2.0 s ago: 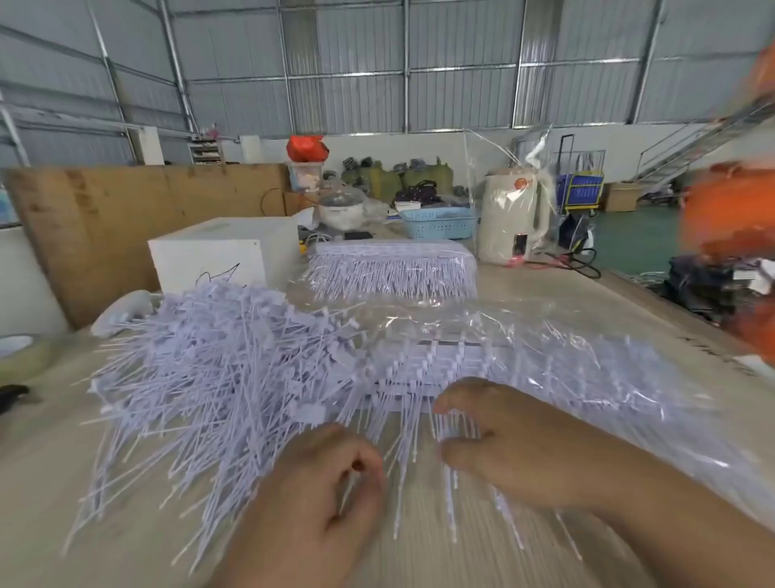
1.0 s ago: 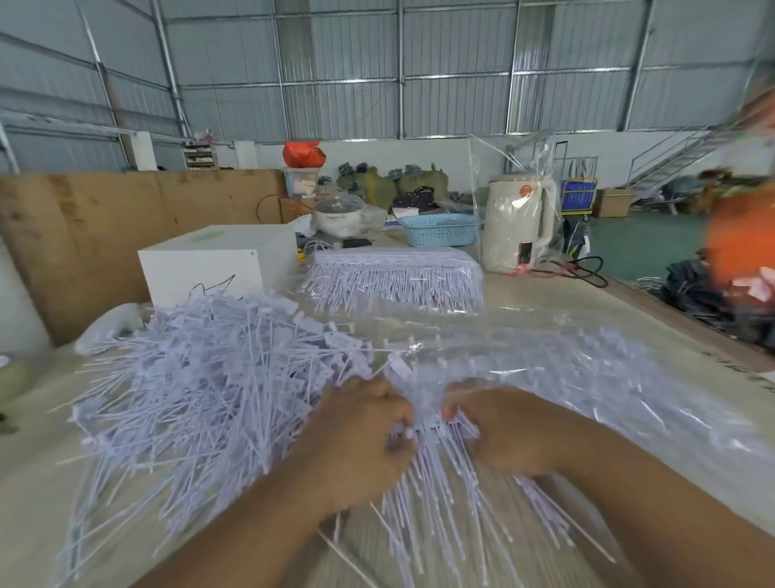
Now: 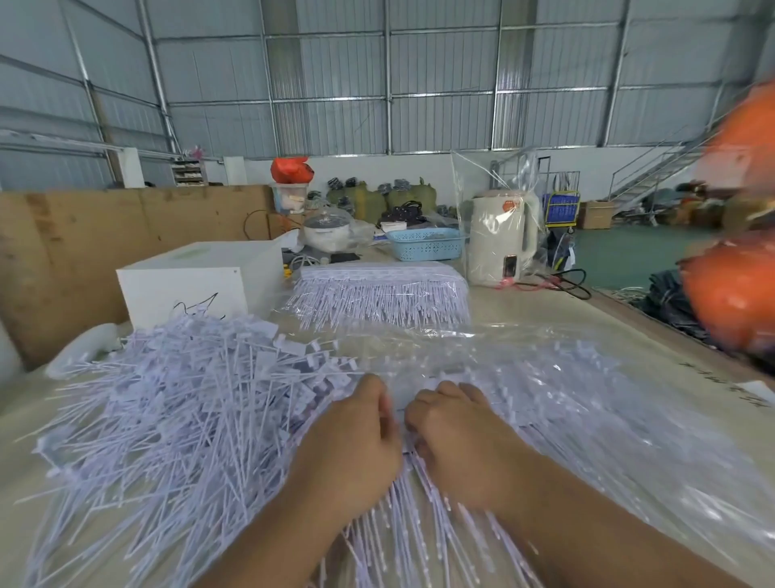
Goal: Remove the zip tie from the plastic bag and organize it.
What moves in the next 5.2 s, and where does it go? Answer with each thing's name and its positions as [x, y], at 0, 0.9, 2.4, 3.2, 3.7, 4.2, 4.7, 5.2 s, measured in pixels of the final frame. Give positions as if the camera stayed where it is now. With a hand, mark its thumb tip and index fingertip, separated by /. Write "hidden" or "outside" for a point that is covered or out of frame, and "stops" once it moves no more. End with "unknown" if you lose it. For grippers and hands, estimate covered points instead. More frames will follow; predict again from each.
strip of white zip ties: hidden hidden hidden [437, 466] [440, 464] [418, 444] [413, 462] [410, 426]
clear plastic bag of zip ties: [557, 406] [548, 406] [542, 403] [536, 387] [536, 371] [534, 369] [523, 382] [523, 382]
left hand: [391, 414]/[395, 413] [384, 424]/[399, 424] [382, 410]/[393, 408] [368, 410]/[375, 410] [364, 418]/[374, 411] [365, 403]/[383, 389] [389, 452]/[411, 448] [335, 392]/[357, 376]
right hand: [429, 436]/[412, 425] [414, 441]/[402, 438] [412, 449]/[407, 453] [420, 429]/[428, 440] [427, 440]/[437, 447] [422, 423]/[434, 426] [416, 437]/[421, 438] [430, 488]/[427, 437]

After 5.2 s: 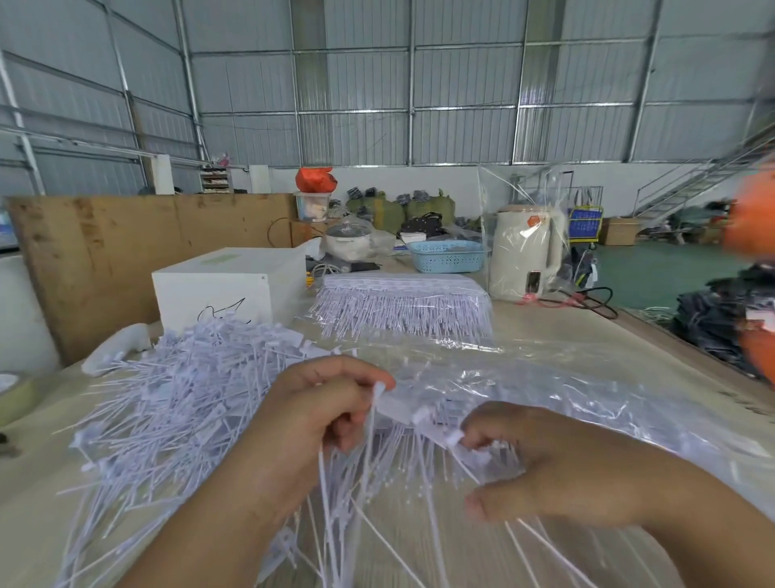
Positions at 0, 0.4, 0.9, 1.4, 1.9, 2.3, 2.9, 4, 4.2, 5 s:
strip of white zip ties: [442, 443] [413, 449] [413, 385] [400, 418] [399, 406] [419, 401] [378, 404] [409, 473] [410, 479] [404, 449]
left hand: [368, 404]/[390, 390] [293, 355]/[306, 349] [348, 401]/[354, 398] [345, 369]/[368, 366] [367, 364]/[382, 347] [389, 378]/[367, 364] [276, 330]/[273, 304] [423, 438]/[419, 475] [429, 432]/[419, 473] [411, 396]/[421, 420]
right hand: [463, 508]/[457, 455] [443, 498]/[456, 492] [447, 399]/[451, 418] [423, 408]/[424, 396] [412, 451]/[411, 351] [483, 417]/[492, 435] [523, 393]/[450, 350] [395, 454]/[413, 469] [399, 456]/[403, 472] [417, 434]/[411, 351]

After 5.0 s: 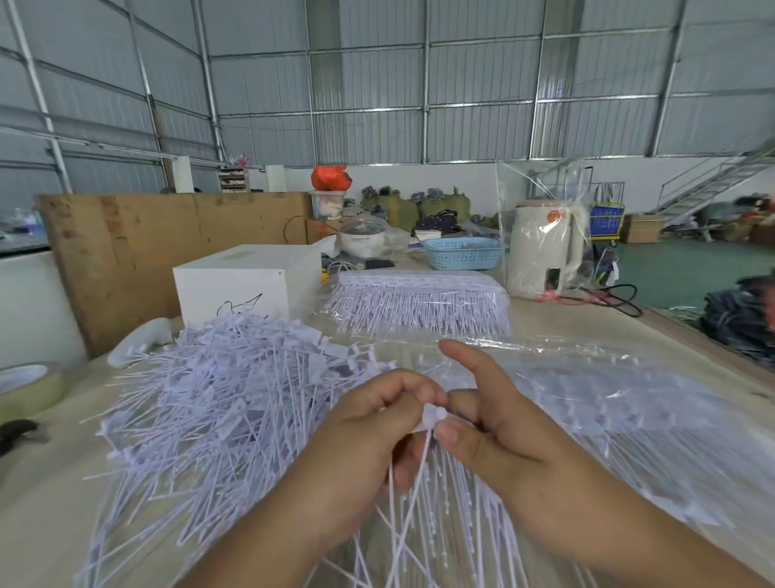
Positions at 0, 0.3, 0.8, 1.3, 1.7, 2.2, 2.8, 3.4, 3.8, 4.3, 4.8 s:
strip of white zip ties: [426, 443] [418, 469] [421, 461] [431, 444] [418, 476] [419, 443] [424, 440] [407, 463] [422, 432] [421, 454] [425, 474]
left hand: [432, 390]/[444, 414] [451, 418]/[449, 442] [447, 518]/[394, 492] [440, 397]/[405, 447] [458, 416]/[472, 449] [445, 471]/[402, 448] [455, 460]/[442, 443] [441, 475]/[451, 473] [454, 412]/[438, 421] [458, 435]/[477, 418] [454, 499]/[449, 468]
right hand: [439, 428]/[433, 343] [431, 449]/[420, 368] [435, 458]/[464, 490] [450, 436]/[438, 418] [427, 461]/[449, 465] [433, 432]/[479, 470] [445, 441]/[437, 394] [437, 475]/[475, 487] [476, 391]/[488, 417] [447, 447]/[448, 440] [445, 483]/[486, 501]

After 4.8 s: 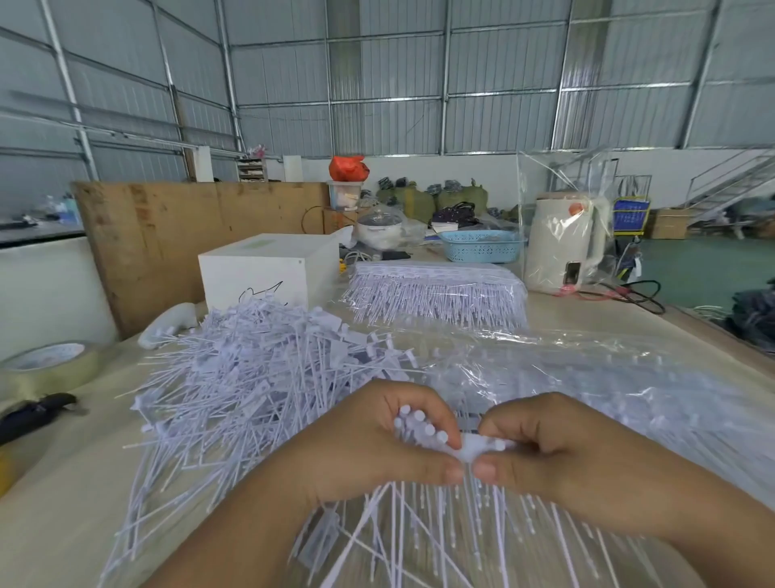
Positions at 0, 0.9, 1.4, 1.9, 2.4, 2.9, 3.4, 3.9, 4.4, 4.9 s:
strip of white zip ties: [442, 455] [444, 457] [443, 440] [426, 419] [440, 436] [426, 468] [425, 445] [423, 427] [445, 444] [438, 439]
left hand: [470, 478]/[466, 450] [461, 477]/[502, 441] [485, 465]/[468, 446] [460, 386]/[436, 391] [480, 437]/[476, 435] [445, 503]/[484, 462] [457, 471]/[442, 444] [453, 390]/[432, 388] [481, 468]/[502, 421] [475, 453]/[468, 431]
right hand: [462, 464]/[502, 482] [456, 491]/[440, 373] [462, 455]/[490, 457] [490, 364]/[495, 364] [445, 472]/[456, 340] [432, 509]/[428, 413] [446, 466]/[438, 403] [471, 381]/[520, 428] [475, 429]/[466, 376] [457, 444]/[490, 464]

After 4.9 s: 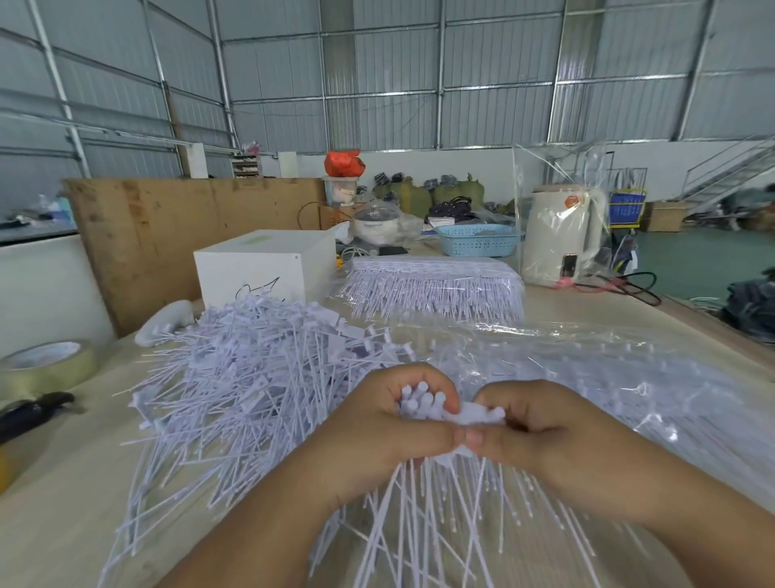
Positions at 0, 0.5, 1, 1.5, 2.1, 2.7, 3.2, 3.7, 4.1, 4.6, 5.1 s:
strip of white zip ties: [436, 430] [431, 430] [446, 436] [433, 454] [429, 425] [430, 447] [436, 440] [451, 427] [442, 412] [374, 372] [362, 354]
pile of loose white zip ties: [265, 383] [265, 383] [265, 383] [265, 383] [265, 383] [265, 383] [265, 383] [265, 383] [265, 383] [265, 383] [233, 367]
left hand: [472, 444]/[465, 422] [464, 421]/[464, 399] [471, 446]/[479, 426] [456, 482]/[470, 461] [460, 417]/[448, 410] [448, 463]/[498, 420] [484, 458]/[481, 386] [439, 443]/[475, 356] [472, 446]/[469, 365] [391, 353]/[354, 285] [361, 363]/[362, 339]
right hand: [455, 435]/[487, 455] [453, 464]/[447, 351] [445, 491]/[452, 333] [441, 497]/[442, 452] [481, 376]/[488, 367] [443, 458]/[430, 391] [431, 411]/[413, 404] [454, 367]/[448, 383] [454, 360]/[435, 371] [374, 450]/[358, 435] [326, 427]/[319, 409]

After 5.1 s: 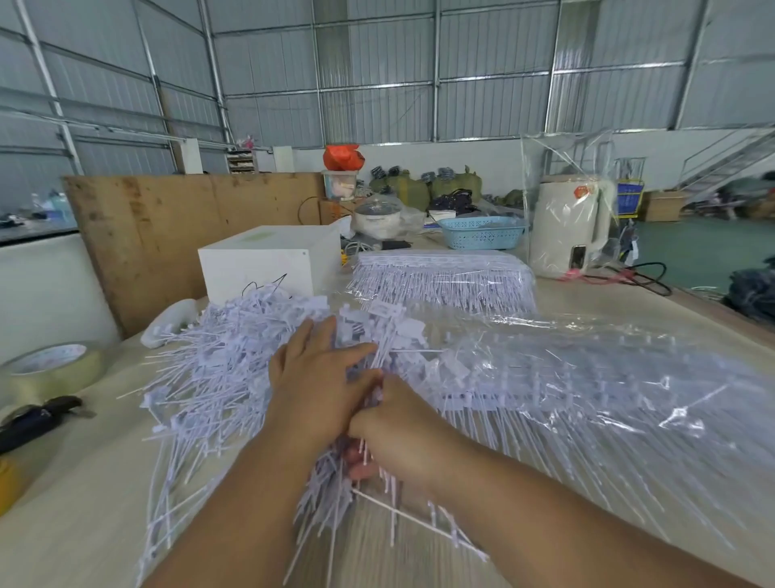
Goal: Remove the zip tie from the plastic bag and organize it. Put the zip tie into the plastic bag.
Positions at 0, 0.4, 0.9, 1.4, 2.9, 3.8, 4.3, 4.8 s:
strip of white zip ties: [381, 352] [392, 379] hidden hidden hidden hidden hidden hidden
strip of white zip ties: hidden hidden hidden hidden [484, 424] [497, 405] [473, 397] [468, 371]
clear plastic bag of zip ties: [599, 386] [599, 386] [610, 395] [611, 396] [635, 393] [655, 374] [661, 370] [661, 370]
pile of loose white zip ties: [257, 370] [261, 376] [272, 368] [272, 369] [281, 363] stops
left hand: [381, 362]/[380, 336] [371, 361]/[373, 352] [365, 377]/[386, 335] [370, 379]/[387, 324] [431, 398]/[446, 410] [409, 422]/[430, 381] [405, 372]/[412, 389] [416, 336]/[421, 334]
right hand: [349, 429]/[340, 409] [432, 460]/[421, 469] [425, 453]/[429, 461] [437, 450]/[457, 457] [472, 392]/[489, 399] [488, 377]/[507, 387] [478, 377]/[482, 365] [496, 384]/[538, 395]

